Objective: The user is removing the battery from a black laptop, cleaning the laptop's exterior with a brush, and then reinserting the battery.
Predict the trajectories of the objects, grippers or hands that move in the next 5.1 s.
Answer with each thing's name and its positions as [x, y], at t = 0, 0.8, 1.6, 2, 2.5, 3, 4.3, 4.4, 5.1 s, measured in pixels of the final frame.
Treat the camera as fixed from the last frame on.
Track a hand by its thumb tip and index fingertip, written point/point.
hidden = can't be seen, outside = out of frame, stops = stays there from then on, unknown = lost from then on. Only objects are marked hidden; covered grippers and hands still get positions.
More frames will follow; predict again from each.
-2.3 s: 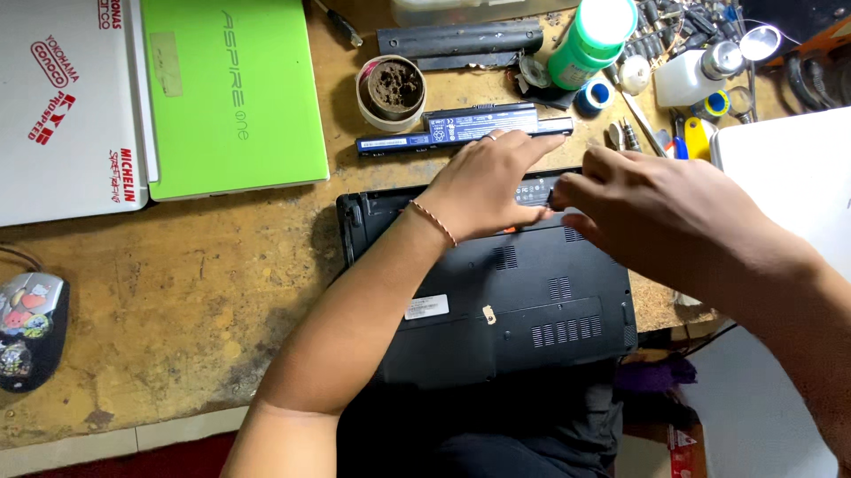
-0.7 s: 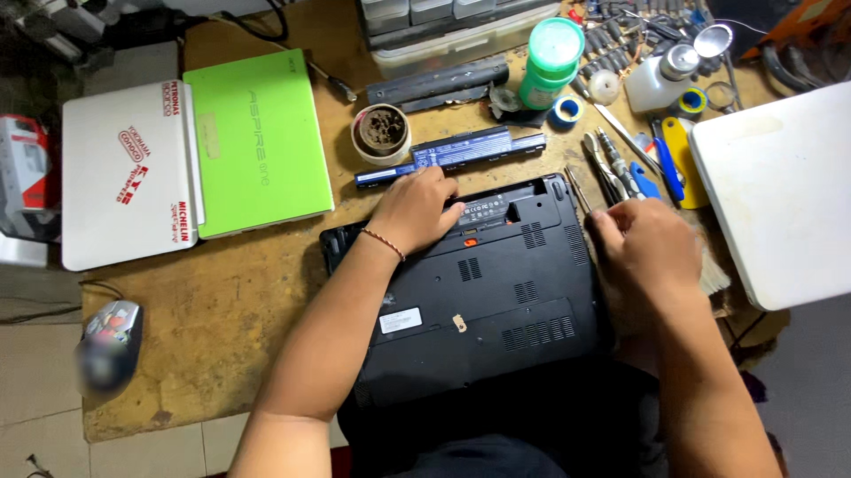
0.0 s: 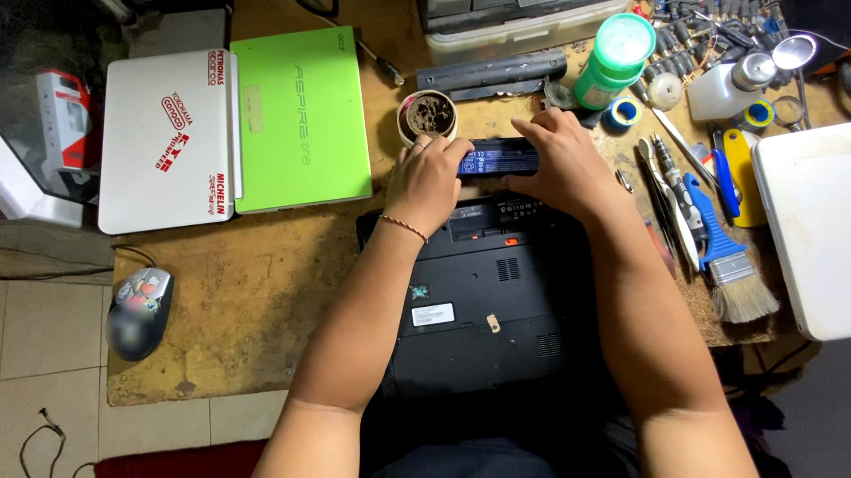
black laptop battery with blue label: [492, 159] [474, 199] [471, 208] [468, 213] [482, 217] stops
blue-handled paintbrush: [725, 255] [725, 255] [725, 255] [725, 255] [725, 255] [725, 255] [725, 255] [747, 250] [791, 253]
left hand: [457, 179]/[468, 151] [422, 207]/[430, 189] [388, 230]/[392, 208] [383, 226]/[395, 210] [388, 221]/[401, 211] [399, 225]/[404, 204] [528, 302]/[541, 269] [584, 308]/[607, 269] [624, 327]/[635, 260]
right hand: [504, 185]/[514, 127] [512, 215]/[516, 190] [490, 224]/[486, 191] [484, 227]/[487, 202] [461, 237]/[474, 193] [472, 225]/[490, 197] [689, 259]/[709, 232] [714, 250]/[725, 227] [747, 257]/[777, 249]

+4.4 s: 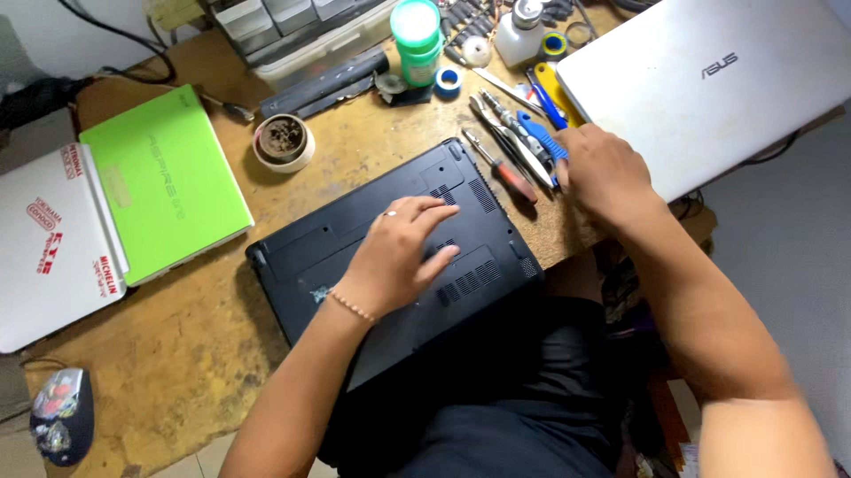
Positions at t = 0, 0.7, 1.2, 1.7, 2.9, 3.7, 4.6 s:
blue-handled paintbrush: [556, 153] [576, 140] [248, 286] [237, 226] [486, 273] [583, 141] [548, 141]
left hand: [451, 249]/[455, 210] [500, 254]/[487, 196] [409, 308]/[363, 266] [366, 298]/[352, 282] [302, 278]/[276, 268] [332, 313]/[315, 281] [358, 402]/[322, 351]
right hand: [558, 165]/[561, 143] [572, 160]/[593, 145] [274, 291]/[264, 277] [255, 223]/[253, 219] [479, 278]/[490, 273] [571, 150]/[590, 112] [398, 329]/[371, 313]

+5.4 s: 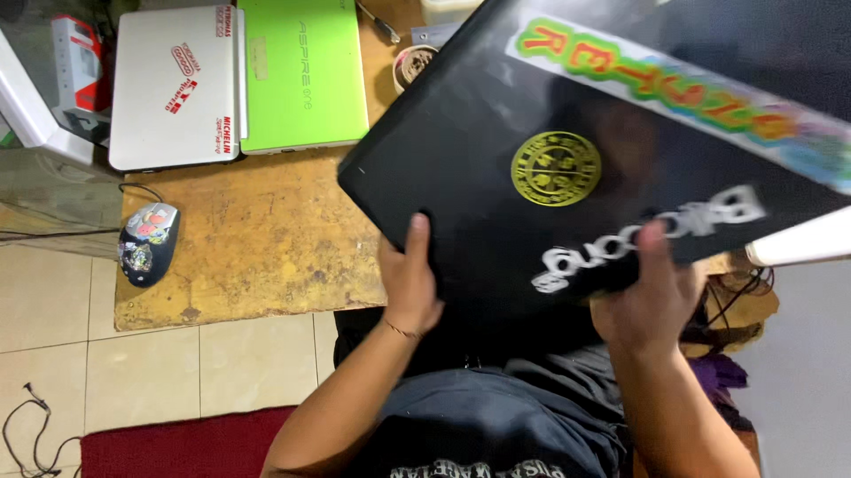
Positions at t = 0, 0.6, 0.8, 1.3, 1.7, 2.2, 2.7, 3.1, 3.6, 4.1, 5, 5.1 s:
black laptop with Billabong sticker: [585, 153] [493, 197] [493, 203] [501, 196] stops
blue-handled paintbrush: [678, 162] [678, 162] [678, 162] [678, 162] [682, 146] [605, 141] [418, 227] [410, 133] [649, 100] [573, 183] [532, 272] [665, 261]
left hand: [419, 218]/[408, 204] [393, 192]/[368, 216] [401, 189]/[380, 211] [419, 180]/[374, 208] [393, 230]/[371, 194] [412, 294]/[374, 215] [413, 301]/[361, 208] [410, 308]/[374, 202] stops
right hand: [649, 228]/[661, 216] [613, 216]/[606, 223] [605, 234]/[616, 249] [613, 227]/[629, 219] [679, 177]/[696, 167] [602, 201]/[603, 188] [419, 220]/[410, 215] [412, 146]/[409, 128] [621, 113]/[633, 96] [540, 196]/[549, 194] [515, 290]/[522, 268] [617, 260]/[631, 252]

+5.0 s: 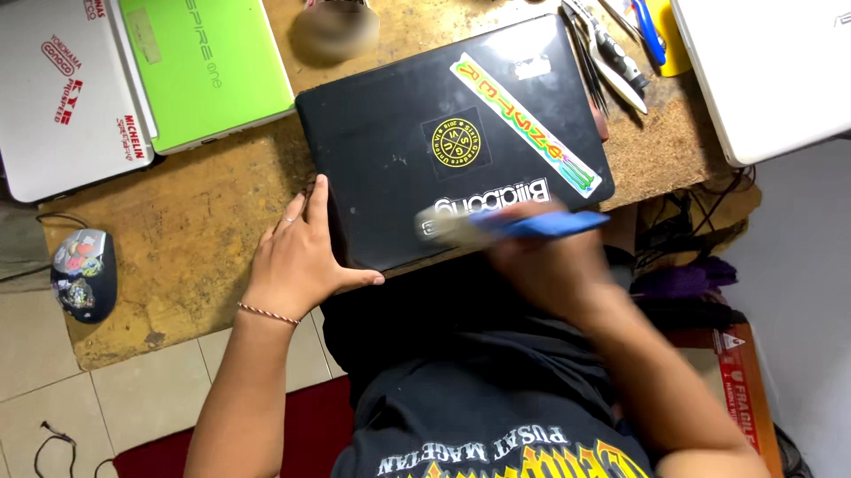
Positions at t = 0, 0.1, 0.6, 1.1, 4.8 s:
black laptop with Billabong sticker: [455, 146] [455, 146] [455, 146] [455, 146] outside
blue-handled paintbrush: [505, 226] [647, 186] [636, 193] [622, 44] [595, 44]
left hand: [383, 285]/[319, 176] [384, 282]/[318, 174] [383, 282]/[320, 176] [367, 222]/[313, 185] [778, 112]/[692, 38]
right hand: [490, 248]/[494, 223] [595, 195]/[610, 183] [608, 203]/[623, 197] [628, 64]/[636, 39] outside

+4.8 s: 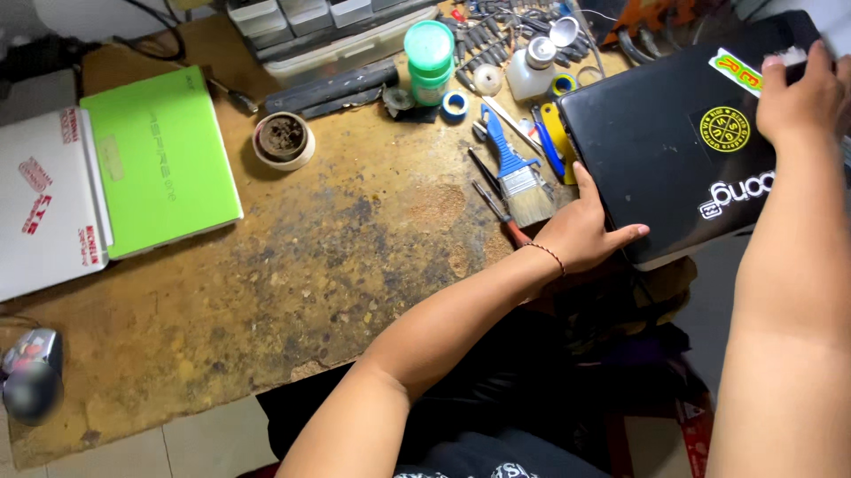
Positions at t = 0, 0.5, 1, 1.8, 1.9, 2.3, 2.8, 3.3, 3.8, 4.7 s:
black laptop with Billabong sticker: [705, 137] hidden hidden hidden hidden hidden [578, 173] stops
white netbook with red stickers and black underside: [43, 202] [43, 202] [49, 191] [2, 158] outside [228, 147] [377, 231] [375, 220] [415, 257] [379, 251]
left hand: [643, 230]/[579, 160] [256, 241]/[256, 263] outside outside outside outside [267, 293]/[228, 271] [293, 287]/[254, 268] [330, 358]/[319, 326] [291, 318]/[252, 282]
right hand: [770, 56]/[815, 40] [377, 213]/[365, 185] [99, 288]/[49, 242] [94, 259]/[20, 206] [38, 265]/[9, 210] [282, 263]/[276, 205] [403, 261]/[416, 216] [409, 231]/[429, 172] [416, 285]/[425, 246] [357, 288]/[289, 260]

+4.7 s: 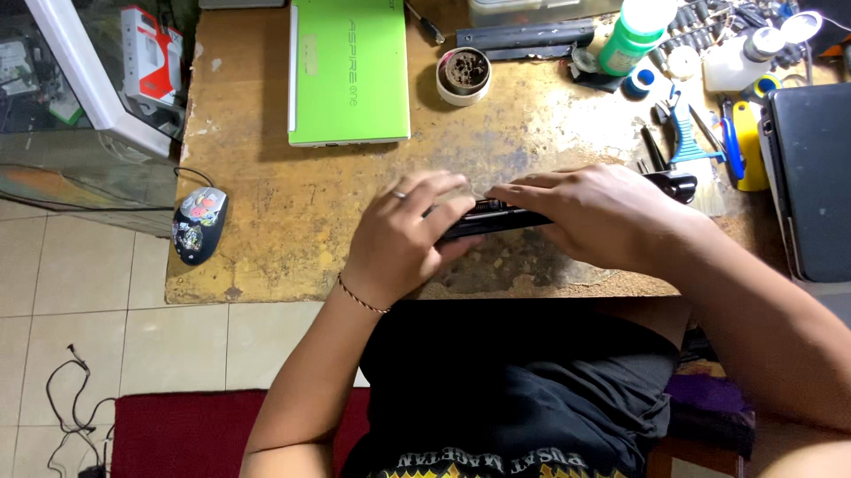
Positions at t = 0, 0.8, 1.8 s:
white netbook with red stickers and black underside: [545, 210] [550, 220] [530, 202]
left hand: [482, 240]/[469, 194] [466, 249]/[474, 228] [476, 265]/[474, 260]
right hand: [549, 231]/[492, 186] [500, 224]/[511, 211] [518, 256]/[522, 236]

